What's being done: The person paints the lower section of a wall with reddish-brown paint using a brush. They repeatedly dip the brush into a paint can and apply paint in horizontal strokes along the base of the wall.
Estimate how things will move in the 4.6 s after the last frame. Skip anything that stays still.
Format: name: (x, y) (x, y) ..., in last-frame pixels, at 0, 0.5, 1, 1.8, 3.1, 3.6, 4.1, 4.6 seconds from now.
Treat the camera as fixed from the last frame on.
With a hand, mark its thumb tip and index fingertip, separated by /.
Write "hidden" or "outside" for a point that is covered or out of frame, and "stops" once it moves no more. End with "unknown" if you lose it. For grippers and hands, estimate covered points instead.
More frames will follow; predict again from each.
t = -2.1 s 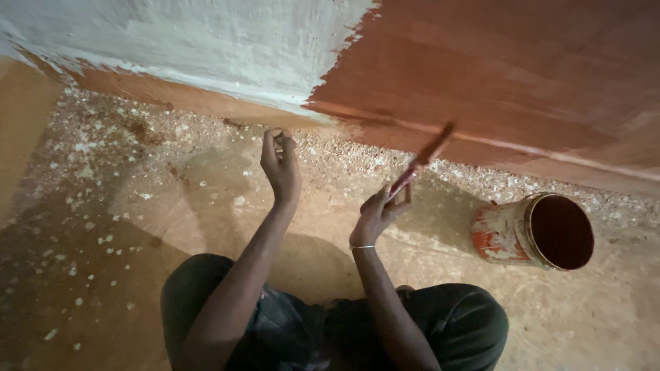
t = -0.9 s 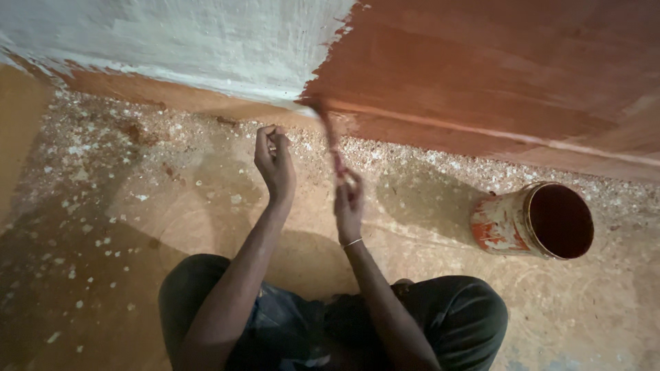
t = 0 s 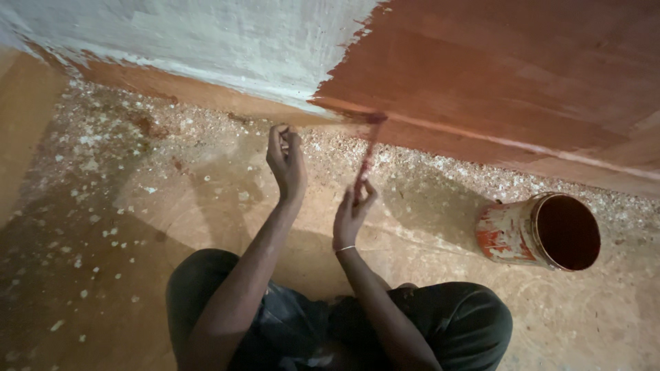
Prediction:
paint brush: (368, 157) (323, 146) (305, 146) (314, 145) (368, 159) (432, 185) (395, 168) (271, 126)
left hand: (293, 131)/(296, 134) (291, 132)/(294, 134) (288, 130)/(292, 130) (291, 128)/(294, 129) (308, 138)/(310, 141) (308, 138)/(311, 141) (306, 138)/(307, 141) (298, 134)/(300, 134)
right hand: (349, 184)/(361, 179) (334, 181)/(338, 168) (316, 178)/(318, 167) (331, 184)/(334, 170) (366, 194)/(375, 183) (410, 200)/(420, 197) (381, 196)/(391, 188) (312, 197)/(315, 180)

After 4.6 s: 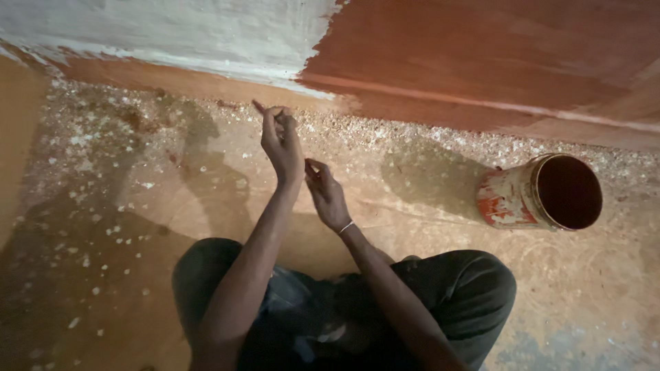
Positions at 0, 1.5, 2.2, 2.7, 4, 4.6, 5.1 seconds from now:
paint brush: (262, 109) (356, 129) (375, 115) (396, 124) (428, 156) (386, 133) (309, 122)
left hand: (288, 114)/(290, 114) (285, 116)/(287, 117) (279, 114)/(282, 116) (321, 122)/(319, 126) (314, 122)/(314, 126) (291, 112)/(293, 119) (280, 113)/(282, 117)
right hand: (309, 179)/(310, 161) (357, 162)/(363, 141) (384, 154)/(384, 136) (395, 169)/(405, 153) (396, 187)/(412, 177) (385, 175)/(393, 155) (310, 163)/(320, 144)

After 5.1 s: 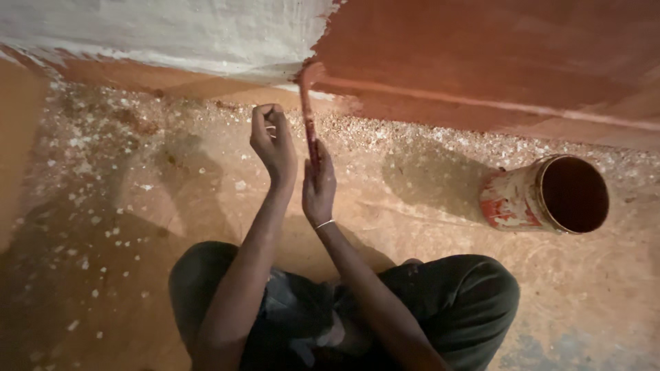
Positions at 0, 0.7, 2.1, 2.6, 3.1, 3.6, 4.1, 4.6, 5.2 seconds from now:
paint brush: (308, 117) (383, 127) (458, 134) (388, 136) (440, 143) (359, 136) (328, 133) (408, 148) (383, 147)
left hand: (278, 110)/(281, 114) (274, 105)/(277, 109) (336, 118)/(335, 114) (342, 123)/(342, 117) (328, 114)/(327, 110) (322, 113)/(321, 111) (318, 109)/(318, 107) (316, 111)/(315, 109) (313, 108)/(312, 105)
right hand: (310, 160)/(319, 140) (368, 165)/(383, 149) (457, 168)/(466, 154) (399, 177)/(404, 158) (426, 177)/(436, 167) (369, 178)/(374, 162) (332, 180)/(337, 161) (385, 182)/(397, 174) (394, 187)/(391, 173)

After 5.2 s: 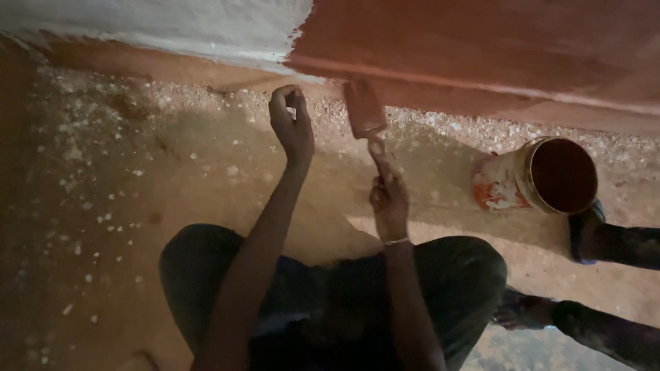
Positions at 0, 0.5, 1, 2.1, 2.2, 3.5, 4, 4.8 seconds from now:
paint brush: (371, 133) (380, 127) (345, 130) (294, 128) (296, 131) (313, 125) (569, 189) (557, 191)
left hand: (297, 94)/(297, 91) (280, 111)/(284, 94) (280, 91)/(276, 90) (264, 88)/(268, 109) (258, 86)/(264, 99) (270, 93)/(272, 99) (304, 120)/(300, 122) (488, 199)/(531, 178)
right hand: (384, 174)/(381, 160) (391, 161)/(381, 164) (344, 155)/(338, 161) (306, 156)/(303, 160) (313, 154)/(310, 158) (325, 156)/(322, 154) (552, 230)/(551, 226) (567, 197)/(576, 202)

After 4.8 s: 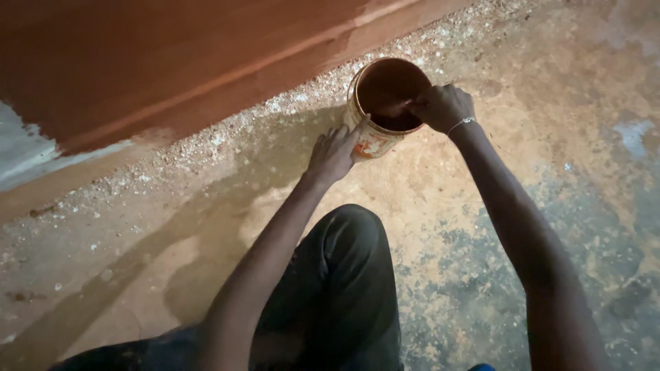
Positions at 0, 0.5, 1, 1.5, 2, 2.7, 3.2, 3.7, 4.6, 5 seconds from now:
paint brush: (400, 107) (414, 104) (477, 109) (468, 112) (487, 119) (465, 116) (256, 111) (196, 153) (218, 126) (229, 132)
left hand: (348, 152)/(365, 114) (347, 151)/(369, 112) (350, 153)/(366, 113) (349, 152)/(365, 112) (349, 154)/(364, 112) (348, 151)/(359, 109) (131, 210)/(133, 201) (81, 202)/(85, 194) (53, 210)/(63, 203) (41, 213)/(53, 205)
right hand: (410, 109)/(421, 107) (424, 107)/(432, 106) (509, 119)/(511, 111) (516, 120)/(509, 116) (528, 120)/(530, 121) (483, 150)/(482, 144) (305, 143)/(288, 151) (224, 177)/(229, 178) (239, 157)/(247, 156) (239, 160)/(246, 167)

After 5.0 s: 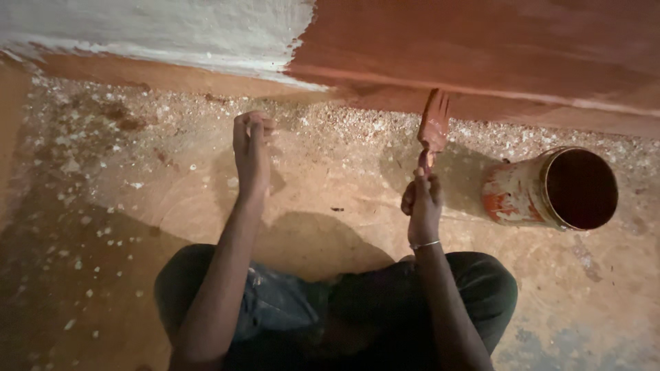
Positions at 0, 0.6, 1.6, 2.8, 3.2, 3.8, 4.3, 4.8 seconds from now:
paint brush: (430, 144) (417, 144) (311, 140) (305, 139) (391, 150) (378, 139) (315, 132) (305, 131)
left hand: (257, 117)/(263, 113) (264, 104)/(269, 95) (253, 101)/(258, 86) (246, 101)/(252, 94) (243, 103)/(251, 95) (244, 104)/(251, 96) (241, 108)/(251, 101) (246, 107)/(256, 100)
right hand: (420, 172)/(419, 181) (407, 168)/(405, 172) (316, 172)/(317, 177) (311, 167)/(318, 166) (367, 168)/(375, 171) (358, 164)/(368, 164) (320, 163)/(326, 156) (308, 161)/(317, 150)

